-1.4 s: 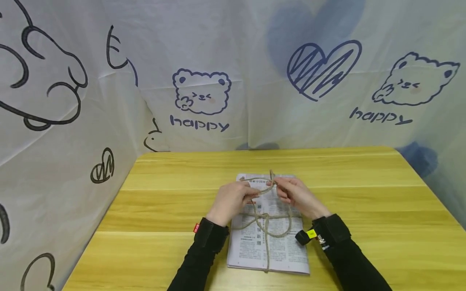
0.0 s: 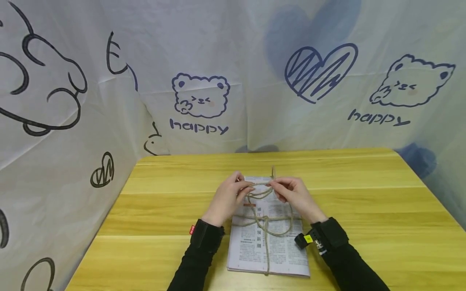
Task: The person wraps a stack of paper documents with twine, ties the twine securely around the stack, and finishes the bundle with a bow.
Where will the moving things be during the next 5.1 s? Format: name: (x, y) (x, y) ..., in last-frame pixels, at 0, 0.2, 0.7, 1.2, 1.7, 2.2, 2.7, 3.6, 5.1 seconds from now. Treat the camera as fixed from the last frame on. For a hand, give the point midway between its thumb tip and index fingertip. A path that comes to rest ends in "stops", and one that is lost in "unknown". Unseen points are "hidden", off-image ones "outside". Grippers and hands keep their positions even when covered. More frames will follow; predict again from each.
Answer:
left hand: (250, 185) (241, 180) (236, 178) (258, 198) (251, 198) (232, 182) (235, 178) (232, 184) (171, 197)
right hand: (266, 183) (267, 183) (271, 178) (273, 176) (272, 184) (274, 191) (273, 192) (275, 188) (333, 196)

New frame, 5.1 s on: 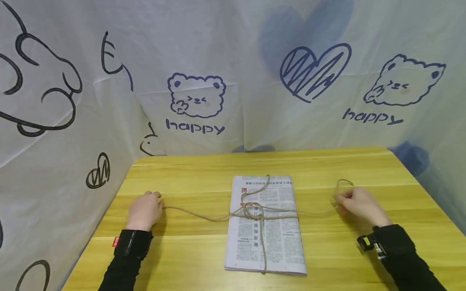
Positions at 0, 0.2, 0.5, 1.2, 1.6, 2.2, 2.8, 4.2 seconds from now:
left hand: (167, 197) (205, 197) (237, 209) (235, 207) (218, 207) (221, 206) (253, 196) (246, 213)
right hand: (328, 194) (307, 190) (277, 211) (282, 199) (307, 200) unknown

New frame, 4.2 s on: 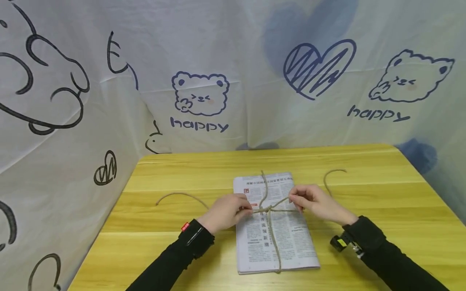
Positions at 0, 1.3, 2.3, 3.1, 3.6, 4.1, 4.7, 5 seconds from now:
left hand: (250, 210) (235, 215) (238, 214) (230, 212) (247, 192) (252, 198) (244, 207) (250, 208)
right hand: (287, 198) (299, 210) (288, 214) (282, 194) (269, 191) (260, 192) (263, 188) (265, 188)

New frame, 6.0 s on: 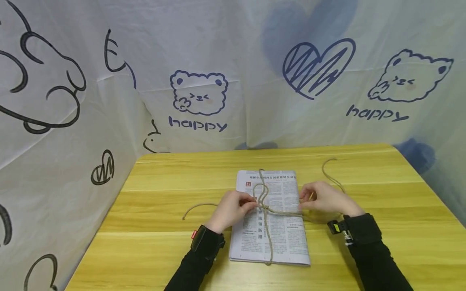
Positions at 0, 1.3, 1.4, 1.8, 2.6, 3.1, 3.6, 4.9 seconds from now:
left hand: (255, 200) (252, 201) (252, 201) (251, 200) (251, 202) (252, 201) (253, 201) (239, 170)
right hand: (295, 200) (298, 170) (296, 171) (272, 165) (273, 175) (273, 170) (262, 188) (268, 187)

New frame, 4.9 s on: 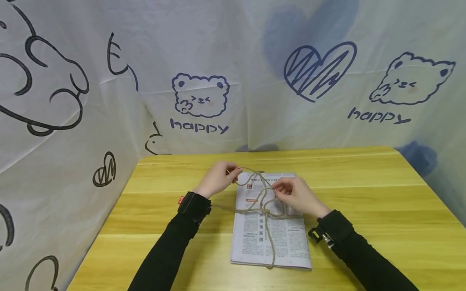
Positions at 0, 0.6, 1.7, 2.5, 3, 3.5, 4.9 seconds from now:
left hand: (240, 173) (220, 177) (227, 212) (256, 190) (243, 185) (239, 185) (241, 189)
right hand: (270, 189) (268, 187) (268, 187) (262, 189) (275, 203) (262, 237) (286, 208)

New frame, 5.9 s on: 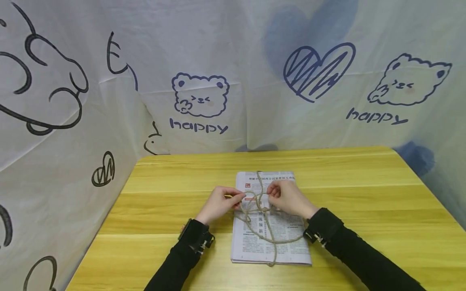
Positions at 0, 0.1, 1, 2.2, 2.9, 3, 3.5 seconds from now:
left hand: (243, 194) (243, 193) (242, 191) (240, 194) (258, 196) stops
right hand: (265, 193) (263, 191) (266, 205) (287, 228) (285, 225) (285, 224) (282, 215)

